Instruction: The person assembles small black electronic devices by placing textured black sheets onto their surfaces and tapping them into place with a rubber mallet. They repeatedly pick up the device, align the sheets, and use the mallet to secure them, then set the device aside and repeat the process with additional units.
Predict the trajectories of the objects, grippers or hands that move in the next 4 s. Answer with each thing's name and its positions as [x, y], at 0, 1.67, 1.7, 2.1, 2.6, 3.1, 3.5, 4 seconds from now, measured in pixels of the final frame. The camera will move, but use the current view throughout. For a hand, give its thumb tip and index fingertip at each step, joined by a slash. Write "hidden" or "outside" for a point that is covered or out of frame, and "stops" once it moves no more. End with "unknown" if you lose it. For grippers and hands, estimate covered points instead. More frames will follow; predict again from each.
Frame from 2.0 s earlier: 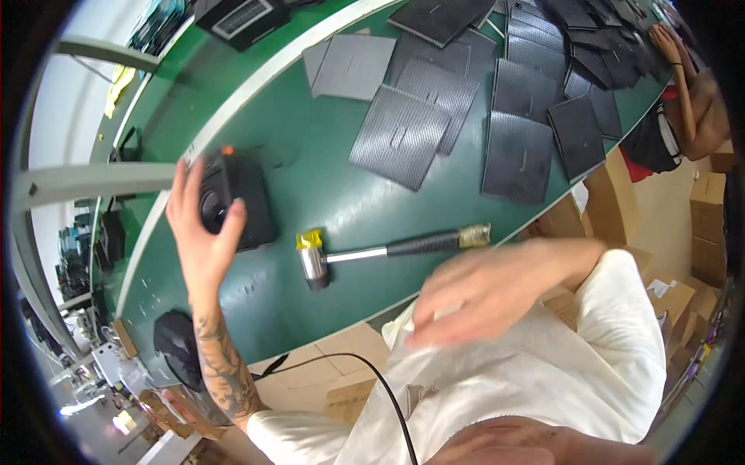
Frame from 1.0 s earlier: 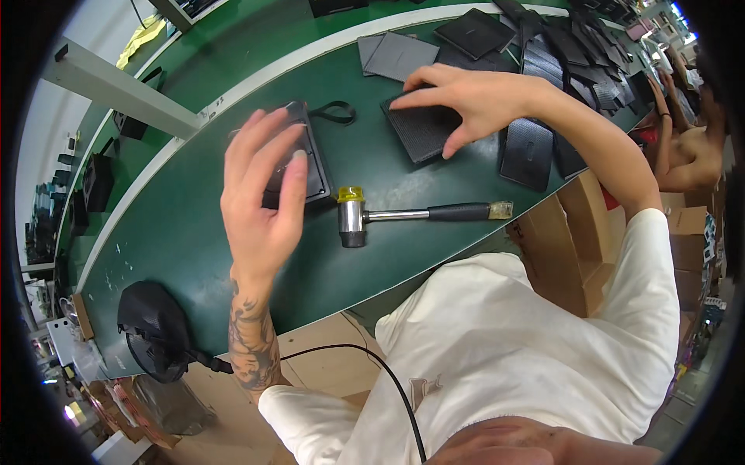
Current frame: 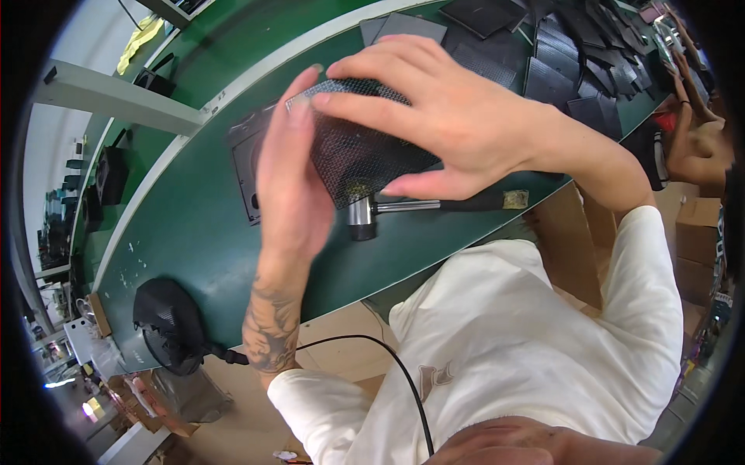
black portable speaker with orange clip: [275, 163] [279, 156] [280, 158] [276, 167] [280, 158] [285, 164] [286, 158] [293, 150]
black mesh speaker grille: [363, 139] [266, 172] [267, 173] [265, 180] [272, 173] [268, 182] [270, 173] [280, 163]
left hand: [287, 100]/[317, 73] [224, 152]/[233, 118] [226, 150]/[235, 117] [221, 153]/[230, 119] [221, 156]/[235, 121] [237, 137]/[263, 119] [230, 139]/[253, 121] [235, 149]/[247, 117]
right hand: [404, 173]/[329, 97] [298, 204]/[250, 165] [298, 204]/[251, 165] [297, 214]/[249, 166] [300, 203]/[258, 160] [298, 209]/[254, 167] [297, 199]/[250, 166] [323, 184]/[263, 159]

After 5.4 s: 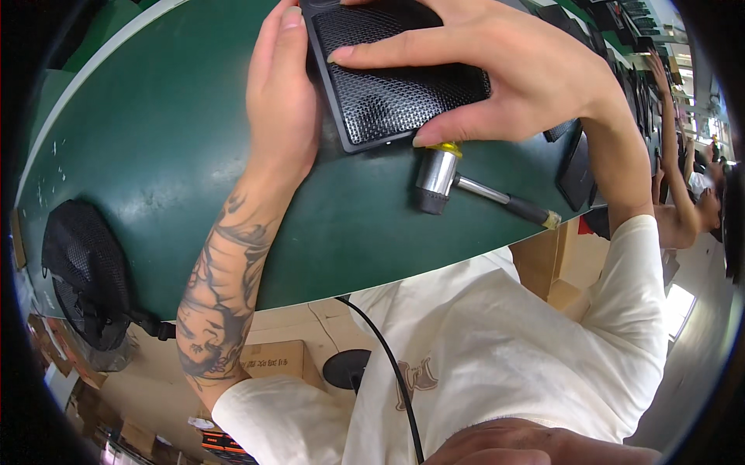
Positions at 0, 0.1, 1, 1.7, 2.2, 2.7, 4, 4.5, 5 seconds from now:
black portable speaker with orange clip: [396, 64] [398, 64] [393, 68] [356, 24] [356, 25] [410, 50] [403, 65] [397, 63] [399, 70]
black mesh speaker grille: [402, 74] [406, 75] [396, 79] [369, 13] [373, 17] [422, 100] [419, 96] [431, 92] [442, 96]
left hand: [281, 22]/outside [282, 23]/outside [304, 21]/outside outside [346, 80]/outside [390, 111]/outside [380, 124]/outside [372, 111]/outside [388, 136]/outside
right hand: [433, 129]/[356, 49] [432, 126]/[353, 49] [437, 139]/[358, 25] [447, 24]/outside [441, 75]/[435, 1] [466, 83]/[456, 12] [478, 67]/outside [490, 66]/[471, 1] [507, 65]/[467, 1]

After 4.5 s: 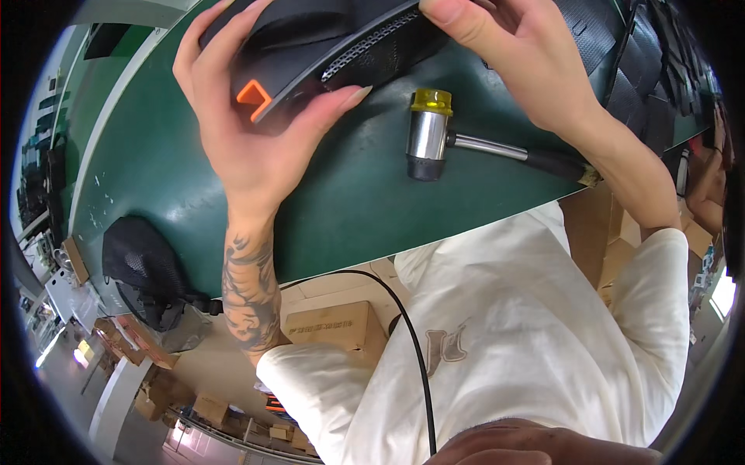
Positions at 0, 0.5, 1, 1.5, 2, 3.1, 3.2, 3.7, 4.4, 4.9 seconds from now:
black portable speaker with orange clip: [332, 37] [336, 43] [351, 38] [347, 37] [333, 44] [349, 28] [350, 27] [335, 21] [312, 22] [307, 29]
black mesh speaker grille: [382, 53] [393, 55] [396, 64] [384, 55] [384, 57] [395, 54] [396, 54] [369, 66] [345, 70] [344, 75]
left hand: [339, 87]/[240, 10] [363, 107]/[245, 1] [358, 110]/outside [343, 95]/[250, 4] [309, 61]/[218, 1] [333, 60]/[239, 8] [332, 59]/[237, 9] [256, 76]/[197, 29] [313, 82]/[174, 10] [309, 87]/[173, 14]
right hand: [430, 4]/outside outside [455, 13]/outside outside [414, 2]/outside [438, 35]/outside [444, 50]/outside [382, 52]/outside [388, 71]/outside [379, 82]/outside

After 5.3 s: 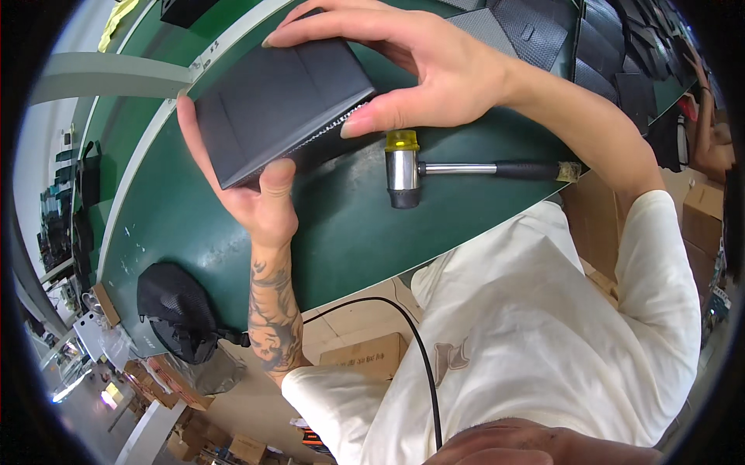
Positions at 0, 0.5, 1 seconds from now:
black portable speaker with orange clip: [286, 107] [271, 105] [261, 141]
black mesh speaker grille: [321, 139] [309, 139] [273, 145]
left hand: [284, 160]/[180, 103] [275, 149]/[164, 115] [168, 160]/[178, 116]
right hand: [345, 134]/[276, 45] [306, 130]/[268, 17] [286, 135]/[270, 33]

